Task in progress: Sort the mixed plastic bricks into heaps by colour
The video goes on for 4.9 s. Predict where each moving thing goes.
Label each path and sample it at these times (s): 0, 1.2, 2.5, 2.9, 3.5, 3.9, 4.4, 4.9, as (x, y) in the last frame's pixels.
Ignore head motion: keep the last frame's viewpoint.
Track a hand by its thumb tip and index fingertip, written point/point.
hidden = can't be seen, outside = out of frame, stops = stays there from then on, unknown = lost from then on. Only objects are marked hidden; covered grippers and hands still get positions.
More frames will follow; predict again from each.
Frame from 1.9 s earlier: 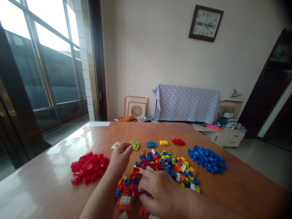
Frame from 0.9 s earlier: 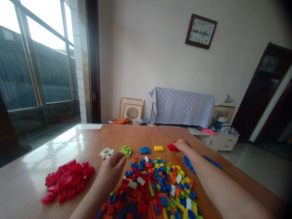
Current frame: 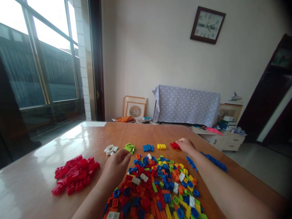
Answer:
left hand: (132, 154)/(130, 159) (152, 189)/(153, 176) (146, 179)/(150, 179) (150, 181)/(152, 183) (154, 182)/(154, 185) (158, 179)/(160, 175) (149, 167)/(148, 167) (131, 152)/(128, 153)
right hand: (176, 143)/(178, 145) (169, 184)/(164, 179) (164, 180)/(162, 181) (167, 174)/(169, 180) (164, 174)/(169, 178) (165, 174)/(166, 178) (167, 172)/(165, 172) (173, 165)/(171, 167)

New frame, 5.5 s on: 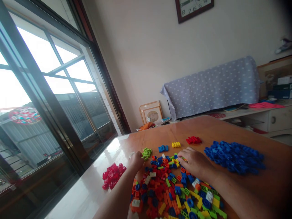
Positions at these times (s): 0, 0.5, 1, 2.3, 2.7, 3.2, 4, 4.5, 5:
left hand: (141, 161)/(142, 157) (144, 159)/(142, 155) (149, 152)/(146, 147) (153, 149)/(152, 145) (145, 138)/(146, 139) (150, 151)/(150, 148) (185, 207)/(187, 187) (168, 182)/(171, 172) (161, 173)/(164, 169)
right hand: (180, 158)/(180, 160) (180, 158)/(180, 160) (180, 158)/(180, 161) (181, 158)/(182, 162) (182, 157)/(183, 161) (190, 157)/(191, 161) (182, 169)/(176, 171) (188, 162)/(185, 164) (200, 158)/(201, 162)

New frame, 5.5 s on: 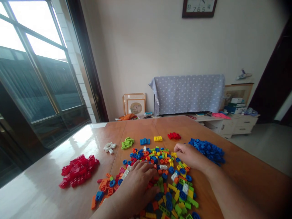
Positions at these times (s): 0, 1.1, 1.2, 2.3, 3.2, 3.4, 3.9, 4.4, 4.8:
left hand: (159, 191)/(160, 180) (157, 187)/(159, 180) (157, 184)/(159, 176) (126, 147)/(128, 146) (122, 144)/(124, 141) (126, 144)/(129, 143) (158, 156)/(164, 153) (158, 161)/(160, 162) (158, 159)/(161, 159)
right hand: (178, 154)/(176, 155) (172, 157)/(173, 160) (168, 156)/(170, 159) (166, 152)/(165, 157) (169, 149)/(168, 153) (171, 146)/(170, 149) (176, 143)/(172, 145) stops

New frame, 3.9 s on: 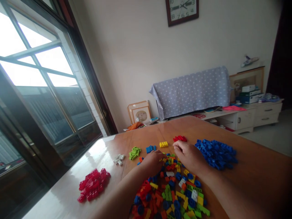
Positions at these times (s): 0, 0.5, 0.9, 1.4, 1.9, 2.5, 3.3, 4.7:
left hand: (164, 163)/(169, 159) (164, 169)/(166, 169) (163, 166)/(167, 165) (154, 157)/(158, 157) (157, 167)/(160, 165) (152, 168)/(154, 168) (150, 168)/(150, 167) (147, 162)/(147, 161)

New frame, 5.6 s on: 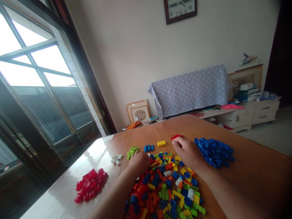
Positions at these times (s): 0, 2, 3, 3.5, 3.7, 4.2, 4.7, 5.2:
right hand: (175, 143)/(174, 147) (197, 126)/(197, 131) (179, 137)/(180, 140) (165, 155)/(166, 157) (159, 164)/(158, 165) (148, 209)/(134, 200) (155, 185)/(152, 184) (161, 170)/(157, 170)

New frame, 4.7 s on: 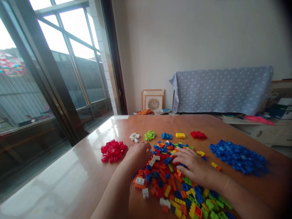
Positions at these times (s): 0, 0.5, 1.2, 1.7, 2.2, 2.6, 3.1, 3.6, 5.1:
white rectangular brick: (152, 161) (152, 161) (152, 161) (152, 161) (152, 161) (152, 161) hidden hidden (154, 139)
left hand: (149, 152)/(151, 150) (150, 155)/(152, 153) (153, 155)/(154, 153) (152, 155)/(153, 152) (147, 153)/(149, 150) (150, 155)/(151, 153) (155, 159)/(156, 155) (154, 158)/(156, 158) (156, 143)/(153, 142)
right hand: (179, 168)/(174, 166) (187, 157)/(182, 156) (174, 195)/(160, 179) (182, 166)/(173, 163) (181, 164)/(175, 160) (182, 160)/(177, 157) (183, 159)/(178, 155) (183, 159)/(178, 155) (185, 157)/(179, 153)

